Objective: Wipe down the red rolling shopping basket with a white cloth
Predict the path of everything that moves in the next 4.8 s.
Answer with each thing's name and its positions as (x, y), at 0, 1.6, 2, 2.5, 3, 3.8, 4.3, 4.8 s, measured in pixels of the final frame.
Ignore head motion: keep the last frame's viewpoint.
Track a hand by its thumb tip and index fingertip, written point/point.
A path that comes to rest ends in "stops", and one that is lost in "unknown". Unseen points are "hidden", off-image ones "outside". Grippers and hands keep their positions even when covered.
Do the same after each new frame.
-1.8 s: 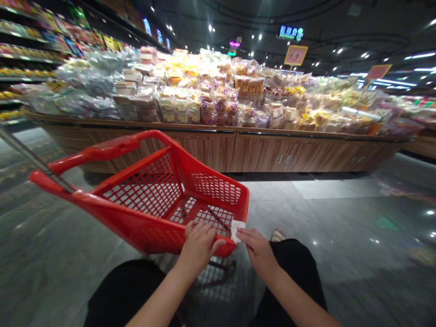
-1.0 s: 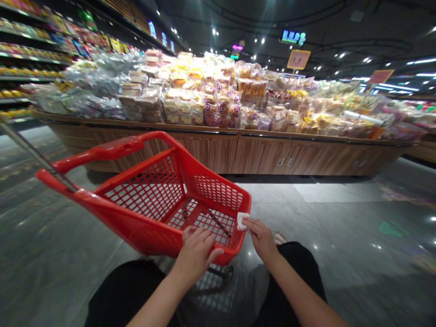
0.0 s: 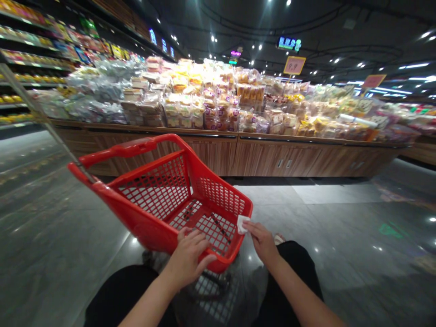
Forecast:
red rolling shopping basket: (179, 207) (191, 206) (191, 205) (188, 205) (188, 205) (186, 210) (189, 211) (191, 212)
white cloth: (243, 224) (246, 225) (251, 218) (233, 241) (235, 245) (240, 238) (240, 239) (237, 241)
left hand: (214, 255)/(209, 252) (199, 253)/(191, 255) (229, 263)/(225, 243) (216, 258)/(212, 262) (210, 264)/(207, 268) (200, 271)/(197, 276) (196, 278)/(191, 282) (193, 279)/(187, 282)
right hand: (251, 233)/(240, 226) (254, 234)/(242, 226) (257, 226)/(250, 217) (243, 248)/(234, 242) (248, 250)/(237, 246) (252, 243)/(239, 235) (250, 245)/(238, 237) (249, 246)/(235, 239)

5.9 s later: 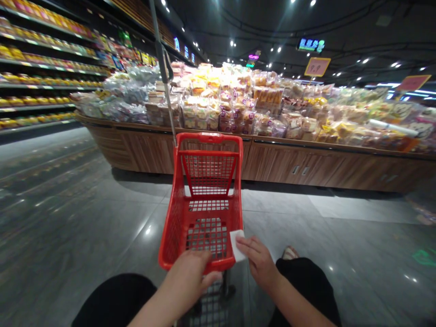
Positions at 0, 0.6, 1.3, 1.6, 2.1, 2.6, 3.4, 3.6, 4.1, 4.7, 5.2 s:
red rolling shopping basket: (206, 207) (207, 208) (206, 207) (206, 208) (207, 212) (210, 214) (209, 214) (210, 214) (210, 213) (213, 214) (218, 215)
white cloth: (238, 245) (237, 230) (231, 236) (233, 227) (228, 243) (229, 240) (225, 240) (239, 214) (237, 214) (244, 209) (251, 207)
left hand: (217, 273)/(211, 266) (234, 262)/(226, 268) (222, 270)/(212, 274) (220, 273)/(210, 277) (211, 284)/(202, 285) (206, 289)/(195, 286) (198, 295)/(193, 282) (199, 292)/(186, 284) (219, 249)/(219, 251) (207, 249)/(206, 252) (204, 250)/(203, 251)
right hand: (250, 254)/(236, 245) (248, 240)/(237, 230) (243, 244)/(229, 232) (243, 239)/(229, 226) (240, 252)/(223, 236) (243, 250)/(226, 234) (237, 250)/(221, 234) (249, 227)/(235, 214) (247, 224)/(233, 212) (251, 220)/(239, 206) (261, 221)/(248, 204)

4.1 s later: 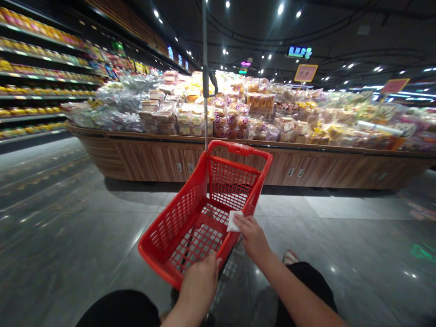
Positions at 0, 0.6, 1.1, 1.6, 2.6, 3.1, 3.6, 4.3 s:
white cloth: (234, 221) (241, 215) (248, 213) (254, 206) (259, 202) (253, 206) (263, 206) (267, 208)
left hand: (217, 259)/(217, 260) (204, 259)/(203, 262) (201, 260)/(201, 261) (193, 264)/(194, 260) unknown
right hand: (244, 231)/(230, 219) (249, 226)/(236, 213) (258, 227)/(245, 210) (264, 219)/(251, 202) (266, 217)/(254, 200) (262, 221)/(248, 204) (275, 222)/(261, 203) (275, 225)/(262, 206)

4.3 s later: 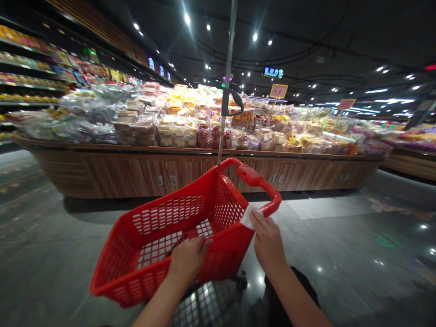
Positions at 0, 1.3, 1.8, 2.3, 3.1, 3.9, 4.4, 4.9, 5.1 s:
red rolling shopping basket: (189, 236) (165, 249) (157, 256) (157, 254) (157, 251) (160, 249) (166, 246) (163, 246) (162, 244)
white cloth: (251, 216) (256, 224) (249, 238) (249, 208) (251, 203) (264, 211) (242, 238) (241, 250) (274, 225)
left hand: (208, 239)/(202, 248) (171, 265)/(170, 266) (213, 260)/(207, 242) (221, 254)/(210, 250) (219, 253)/(209, 250) (219, 247)/(209, 244) (221, 245)/(211, 244) (221, 246)/(211, 242) (217, 250)/(207, 243)
right hand: (259, 232)/(246, 215) (270, 241)/(253, 220) (266, 255)/(245, 237) (255, 211)/(249, 223) (264, 211)/(249, 204) (269, 235)/(267, 214) (249, 260)/(244, 244) (259, 261)/(251, 245) (282, 245)/(274, 228)

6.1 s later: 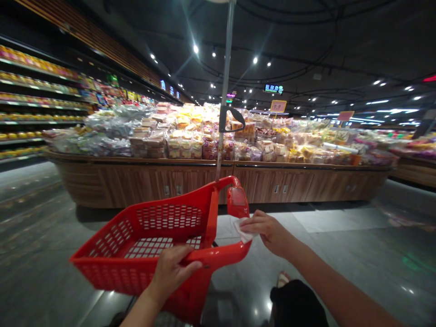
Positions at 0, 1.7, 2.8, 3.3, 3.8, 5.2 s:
red rolling shopping basket: (173, 243) (176, 243) (190, 238) (191, 237) (193, 237) (183, 234)
white cloth: (245, 229) (228, 233) (229, 244) (225, 249) (226, 243) (209, 227)
left hand: (201, 262)/(194, 257) (238, 277)/(222, 283) (197, 290)/(187, 286) (184, 293)/(181, 284) (181, 287)/(182, 274) (203, 266)/(202, 259)
right hand: (257, 227)/(238, 229) (230, 233)/(232, 240) (243, 262)/(229, 245) (238, 260)/(225, 244) (237, 258)/(223, 241) (210, 221)/(200, 239)

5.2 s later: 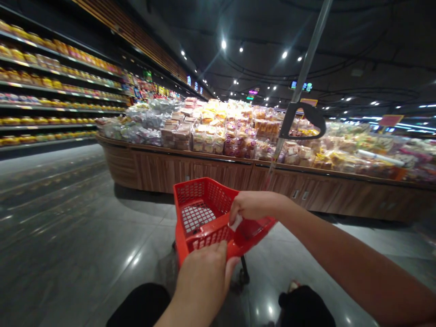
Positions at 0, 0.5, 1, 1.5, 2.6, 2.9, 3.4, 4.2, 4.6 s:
red rolling shopping basket: (212, 223) (214, 221) (218, 222) (219, 223) (220, 223) (220, 219) stops
white cloth: (236, 221) (242, 213) (251, 208) hidden (251, 233) (253, 227) (264, 221) (258, 211) (260, 216)
left hand: (231, 256)/(228, 250) (229, 255)/(225, 247) (229, 251)/(222, 245) (227, 249)/(221, 242) (227, 244)/(220, 234) (221, 243)/(216, 230) (213, 246)/(209, 232) (209, 240)/(208, 230) (204, 239)/(204, 229)
right hand: (237, 215)/(227, 231) (248, 208)/(237, 219) (260, 210)/(245, 216) unknown

